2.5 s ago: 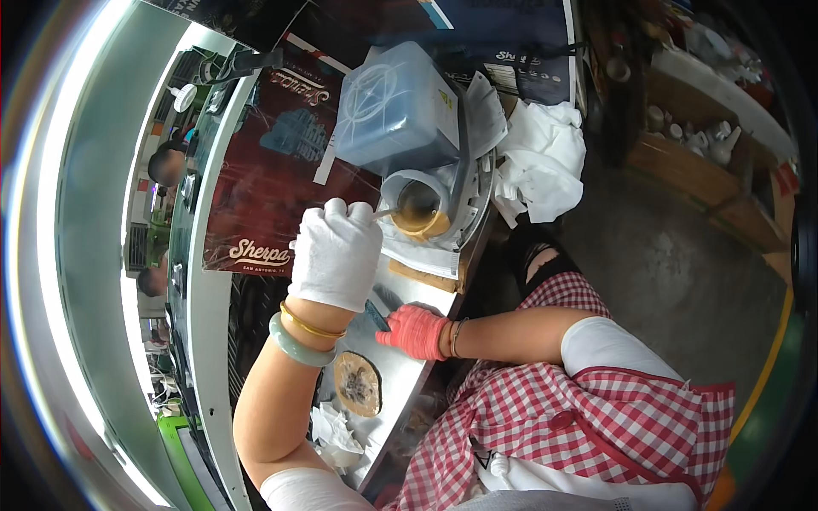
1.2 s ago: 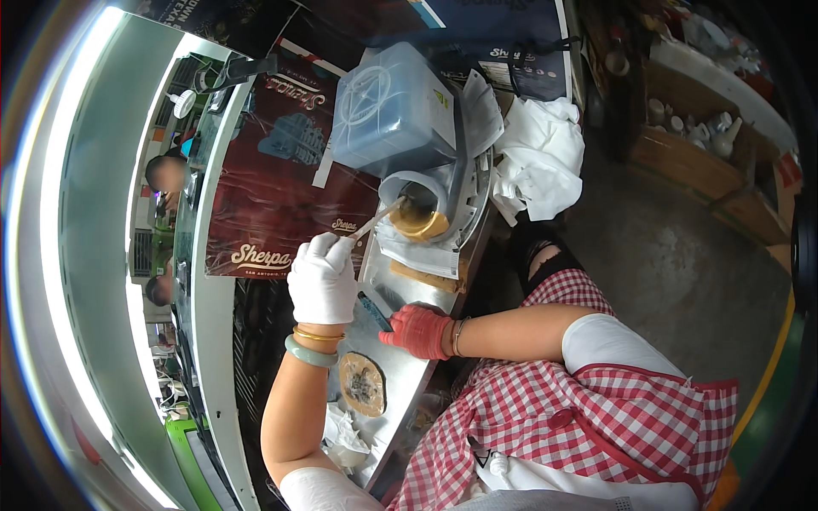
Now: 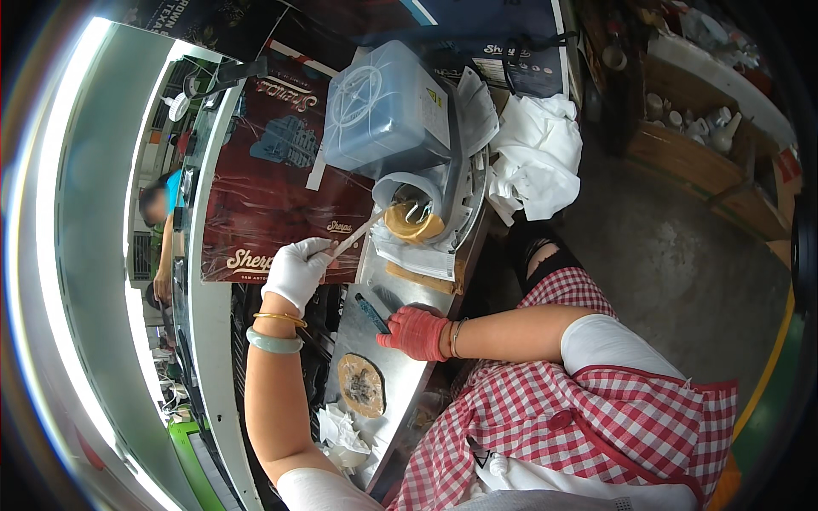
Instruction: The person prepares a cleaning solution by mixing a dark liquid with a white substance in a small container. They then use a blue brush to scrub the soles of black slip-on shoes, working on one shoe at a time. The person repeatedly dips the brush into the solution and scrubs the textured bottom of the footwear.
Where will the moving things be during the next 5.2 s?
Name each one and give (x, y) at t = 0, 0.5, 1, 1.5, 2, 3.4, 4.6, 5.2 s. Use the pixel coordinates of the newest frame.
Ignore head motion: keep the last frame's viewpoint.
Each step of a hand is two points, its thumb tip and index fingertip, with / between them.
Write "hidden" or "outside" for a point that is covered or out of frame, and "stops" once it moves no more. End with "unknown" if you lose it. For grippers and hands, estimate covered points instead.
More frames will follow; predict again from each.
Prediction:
thin wooden stick: (358, 234) (357, 228) (356, 224) (361, 222) (375, 223) (370, 231) (378, 210) (379, 207)
blue brush: (373, 314) (411, 322) (297, 70) (325, 72) (325, 69) (327, 64) stops
left hand: (328, 254)/(333, 246) (331, 250)/(328, 231) (325, 251)/(327, 236) (333, 239)/(335, 233) (346, 243)/(349, 236) (345, 266)/(343, 255) (363, 234)/(359, 236) (361, 238)/(358, 230)
right hand: (403, 344)/(384, 336) (441, 350)/(423, 348) (330, 122)/(296, 113) (345, 106)/(331, 95) stops

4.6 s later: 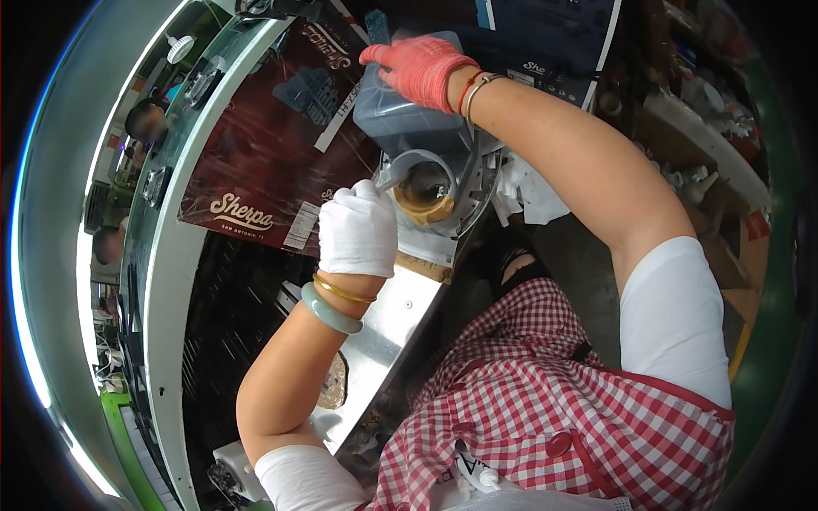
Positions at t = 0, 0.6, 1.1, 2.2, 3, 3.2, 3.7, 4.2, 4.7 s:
thin wooden stick: (391, 183) (391, 181) (395, 181) (400, 178) (418, 190) (382, 192) (399, 207) (414, 214) (429, 214)
left hand: (370, 203)/(365, 205) (366, 208)/(365, 199) (364, 200)/(366, 200) (377, 196)/(379, 192) (388, 211)/(395, 202) (346, 219)/(351, 211) (356, 224)/(368, 213) (385, 231)/(391, 224) (417, 249)/(423, 235)
right hand: (383, 72)/(369, 58) (386, 73)/(370, 59) (387, 70)/(372, 57) (392, 67)/(375, 53) (395, 68)/(379, 54) stops

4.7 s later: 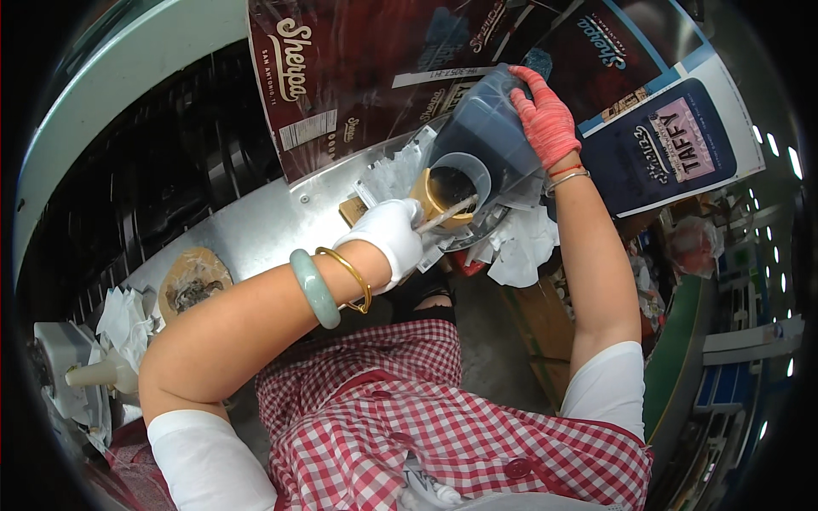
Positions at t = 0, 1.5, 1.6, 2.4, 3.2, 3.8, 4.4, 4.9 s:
thin wooden stick: (445, 216) (451, 214) (452, 215) (456, 213) (429, 202) (432, 194) (428, 185) (416, 188)
left hand: (413, 237)/(420, 228) (418, 225)/(428, 219) (426, 230)/(432, 219) (445, 244)/(448, 234) (387, 228)/(390, 216) (385, 194)/(398, 190) (381, 194)/(402, 186) (370, 201)/(382, 191)

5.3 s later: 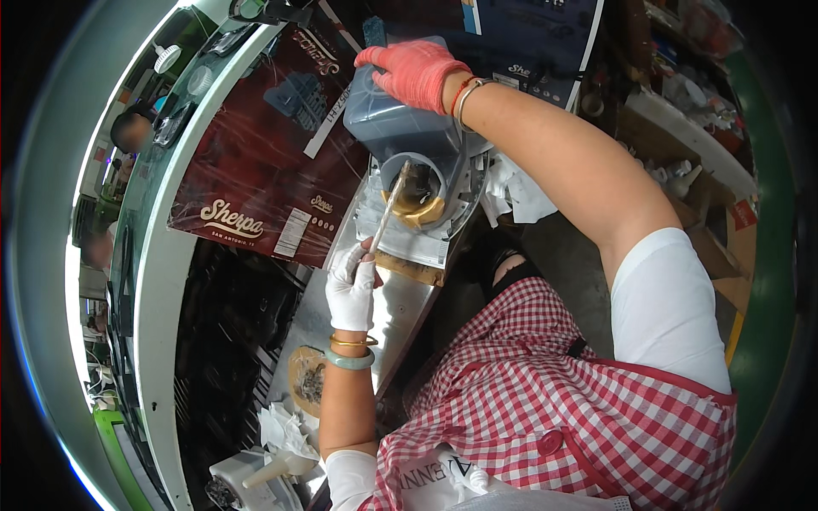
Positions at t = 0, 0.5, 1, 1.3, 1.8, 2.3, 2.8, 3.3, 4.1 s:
thin wooden stick: (389, 210) (395, 216) (398, 216) (356, 221) (294, 395) (310, 386) (318, 394) (321, 413) (326, 400)
blue brush: (374, 34) (375, 33) (375, 31) (373, 29) (312, 207) (313, 341) (317, 338) (314, 338) (315, 344)
left hand: (369, 256)/(372, 245) (384, 265)/(379, 251) (379, 261)/(380, 250) (346, 273)/(352, 260) (307, 428)/(307, 418) (323, 414)/(319, 408) (341, 426)/(329, 413) (340, 446)/(328, 433) (358, 433)/(337, 418)
right hand: (376, 74)/(366, 60) (377, 74)/(365, 59) (378, 72)/(364, 58) (379, 68)/(361, 53) (352, 244)/(316, 248) (356, 392)/(318, 365) (357, 393)/(328, 356) (356, 390)/(326, 357) (350, 394)/(328, 359)

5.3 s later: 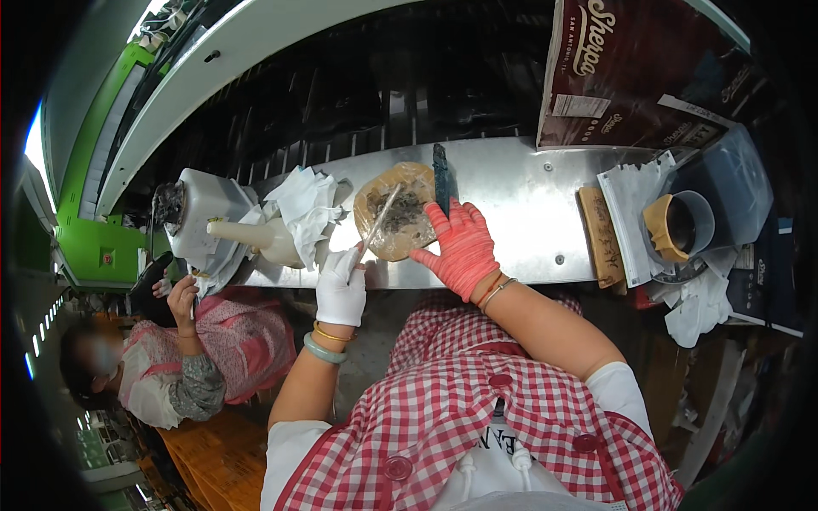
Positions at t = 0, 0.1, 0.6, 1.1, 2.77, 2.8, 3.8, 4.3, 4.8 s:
thin wooden stick: (378, 222) (384, 216) (386, 228) (378, 252) (345, 260) (346, 254) (350, 236) stops
blue brush: (441, 181) (441, 181) (438, 182) (438, 180) (441, 176) (442, 176) (440, 174) (467, 179) (515, 205)
left hand: (357, 267)/(361, 244) (357, 260)/(364, 238) (359, 281)/(371, 256) (349, 289)/(357, 275) (326, 290)/(325, 277) (325, 287)/(324, 273) (406, 262)/(411, 242) (410, 258)/(412, 239) (419, 252)/(417, 233)
right hand: (415, 253)/(432, 203) (415, 252)/(432, 203) (415, 251)/(433, 205) (416, 249)/(434, 205) (420, 241)/(436, 195) (420, 240)/(436, 194) (436, 223)/(434, 192) (459, 228)/(457, 198) (495, 256)/(497, 226)

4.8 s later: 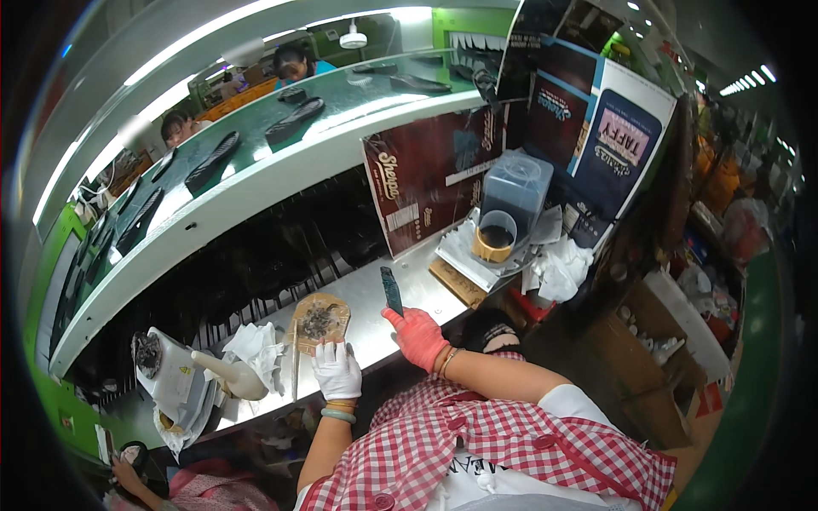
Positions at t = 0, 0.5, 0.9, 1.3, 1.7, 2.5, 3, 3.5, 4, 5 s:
blue brush: (392, 294) (406, 268) (429, 238) (488, 231) (506, 236) (514, 229) (514, 229) (510, 233) (455, 257) (446, 278)
black shoe sole: (294, 121) (294, 121) (294, 121) (305, 113) (296, 107) (400, 320) (410, 294) (425, 265) (414, 273) (417, 253)
left hand: (347, 356)/(340, 341) (339, 324)/(329, 304) (288, 140)/(269, 126) (300, 128)/(276, 128) (284, 128)/(281, 115) (367, 343)/(387, 342) (382, 304)/(412, 304) (402, 276)/(422, 271) (376, 281)/(420, 280) (378, 261)/(423, 254)
right hand: (397, 333)/(387, 311) (410, 300)/(399, 274) (441, 270)/(437, 243) (507, 235)/(501, 225) (530, 223)/(522, 221) (519, 218)/(517, 219) (521, 216)/(519, 220) (519, 218)/(516, 221) (473, 238)/(465, 243) (461, 265)/(455, 265)

